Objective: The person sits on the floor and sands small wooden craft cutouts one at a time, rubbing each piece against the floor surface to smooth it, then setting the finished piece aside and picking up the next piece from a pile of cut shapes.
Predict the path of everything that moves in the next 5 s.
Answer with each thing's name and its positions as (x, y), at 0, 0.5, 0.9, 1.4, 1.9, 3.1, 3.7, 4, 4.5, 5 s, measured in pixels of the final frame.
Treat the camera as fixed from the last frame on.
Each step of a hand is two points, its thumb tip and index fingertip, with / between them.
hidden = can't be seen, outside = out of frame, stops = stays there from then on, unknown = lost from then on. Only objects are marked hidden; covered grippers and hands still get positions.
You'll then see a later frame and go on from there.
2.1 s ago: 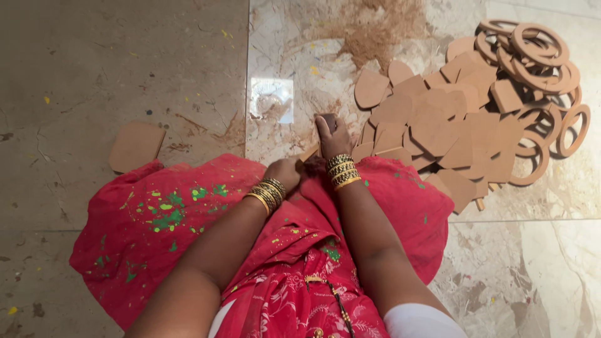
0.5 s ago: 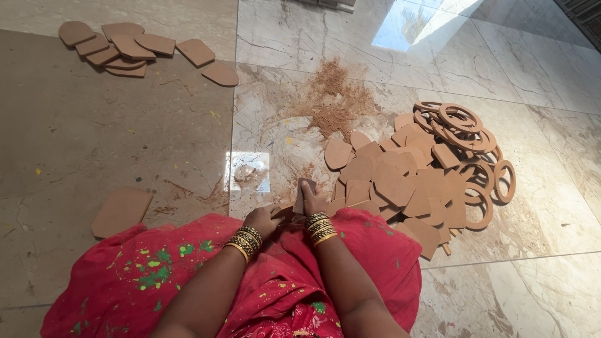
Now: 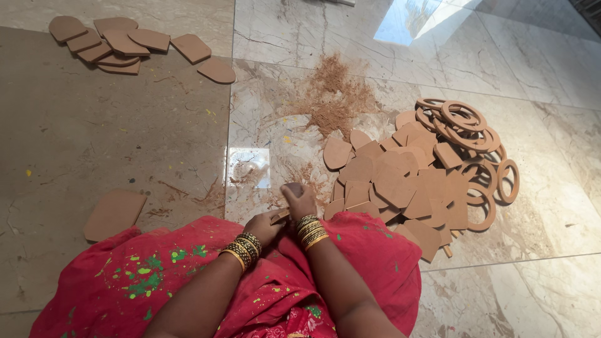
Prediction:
dark sanding block: (294, 191) (277, 196) (295, 194) (281, 196) (272, 200) (298, 193) (297, 193) (276, 201) (280, 205) (275, 207)
flat arch-shaped wooden cutout: (281, 216) (276, 224) (285, 228) (276, 227) (270, 228) (284, 228) (283, 227) (273, 230) (277, 232) (277, 235)
left hand: (280, 223)/(283, 212) (273, 234)/(278, 222) (278, 232)/(286, 221) (271, 233)/(276, 224) (279, 234)/(274, 237) (280, 239)/(284, 228) (277, 238)/(278, 229) (274, 238)/(275, 228) (280, 236)/(281, 229) (278, 239)/(279, 234)
right hand: (280, 189)/(297, 187) (267, 199)/(281, 189) (282, 192)/(296, 180) (273, 193)/(286, 187) (262, 202)/(275, 192) (288, 185)/(291, 201) (288, 186)/(291, 202) (270, 197)/(274, 210) (270, 200)/(280, 213) (269, 203)/(276, 214)

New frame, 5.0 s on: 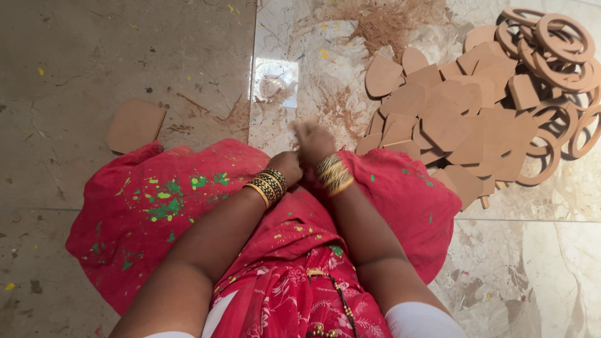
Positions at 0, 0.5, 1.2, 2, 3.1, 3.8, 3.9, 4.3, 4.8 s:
dark sanding block: (302, 132) (308, 126) (331, 122) (294, 136) (338, 126) (336, 117) (313, 125) (337, 117) (336, 116)
flat arch-shaped wooden cutout: (301, 161) (303, 157) (311, 154) hidden (317, 149) (311, 148) (304, 151) (313, 150) (310, 151)
left hand: (302, 167)/(304, 161) (303, 167)/(306, 161) (300, 168)/(307, 158) (303, 165)/(299, 164) (313, 157)/(318, 144) (304, 160)/(312, 142) (302, 160)/(312, 146) (307, 160)/(315, 145) (298, 163)/(308, 146)
right hand: (297, 128)/(302, 140) (302, 122)/(307, 135) (322, 109)/(323, 127) (288, 128)/(294, 140) (335, 108)/(337, 110) (331, 106)/(329, 122) (309, 115)/(310, 128) (332, 105)/(330, 123) (330, 102)/(324, 123)

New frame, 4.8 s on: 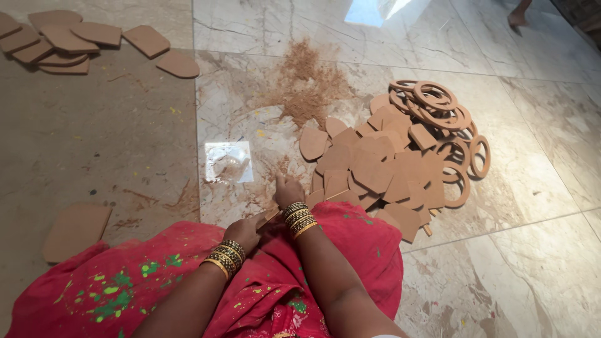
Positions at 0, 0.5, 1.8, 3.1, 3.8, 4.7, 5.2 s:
dark sanding block: (284, 182) (279, 182) (286, 184) (276, 190) (277, 189) (276, 200) (279, 181)
flat arch-shaped wooden cutout: (267, 219) (264, 219) (271, 211) (265, 216) (268, 217) (99, 208) (94, 213)
left hand: (256, 233)/(263, 214) (252, 237)/(260, 215) (272, 222)/(275, 209) (263, 222)/(266, 216) (260, 230)/(268, 216) (136, 186)/(94, 209) (206, 193)/(186, 174)
right hand: (275, 171)/(274, 190) (268, 174)/(272, 186) (284, 164)/(283, 179) (264, 184)/(272, 194) (268, 185)/(264, 176) (264, 197)/(268, 193) (277, 186)/(266, 172)

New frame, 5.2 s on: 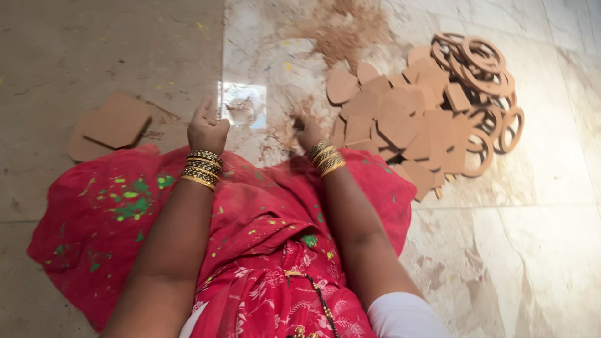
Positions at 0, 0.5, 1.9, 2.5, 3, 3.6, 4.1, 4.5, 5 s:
dark sanding block: (299, 123) hidden (305, 127) (276, 123) (282, 124) (291, 127) (279, 124) (265, 144) (267, 139)
flat arch-shaped wooden cutout: (399, 124) (399, 124) (276, 138) (273, 152) (278, 157) (283, 155) (277, 156) stops
left hand: (225, 122)/(207, 100) (237, 127)/(209, 100) (277, 145)/(274, 132) (274, 157)/(273, 157) (281, 168)/(285, 158) (277, 164)/(289, 154) (278, 167)/(279, 161) stops
right hand: (295, 128)/(287, 112) (376, 130)/(396, 110) (294, 121)/(302, 113) (266, 121)/(269, 120) (268, 125)/(279, 127) (275, 118)/(281, 128) (269, 118)/(278, 126) (259, 136)/(269, 138) (259, 135)/(269, 139)

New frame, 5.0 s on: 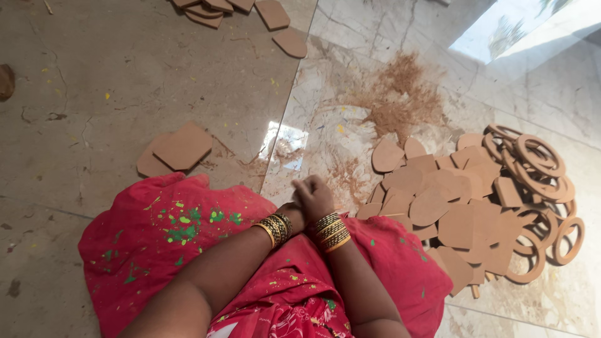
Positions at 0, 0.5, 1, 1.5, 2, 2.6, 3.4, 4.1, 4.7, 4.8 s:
dark sanding block: (304, 189) (315, 184) (336, 182) (336, 182) (337, 184) (334, 183) (301, 200) (311, 191) (314, 187) (332, 184)
right hand: (298, 183)/(306, 188) (309, 178)/(314, 183) (329, 171)/(325, 185) (329, 167)/(333, 187) (332, 168)/(333, 185) (326, 168)/(329, 186) (302, 182)/(306, 193) (310, 177)/(312, 188) (315, 174)/(316, 178) (329, 172)/(333, 163)

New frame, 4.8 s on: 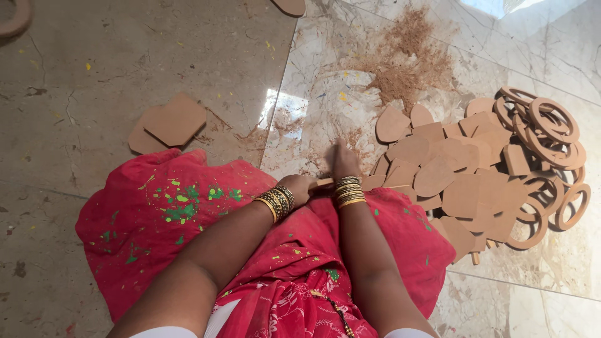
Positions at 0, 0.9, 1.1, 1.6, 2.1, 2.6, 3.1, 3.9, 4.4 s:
dark sanding block: (333, 155) (318, 160) (320, 160) (304, 169) (310, 170) (327, 159) (335, 158) (357, 157) (325, 156)
left hand: (311, 191)/(320, 185) (318, 190)/(318, 188) (318, 192)/(313, 190) (314, 187)/(307, 185) (319, 192)/(316, 183) (313, 196)/(317, 195) (311, 196)/(314, 192) (313, 183)/(312, 165) (318, 187)/(319, 181)
right hand: (331, 143)/(335, 133) (317, 146)/(317, 145) (317, 151)/(320, 137) (308, 148)/(310, 166) (313, 151)/(316, 157) (325, 154)/(332, 139) (340, 143)/(332, 162) (376, 134)/(362, 135) (330, 144)/(337, 143)

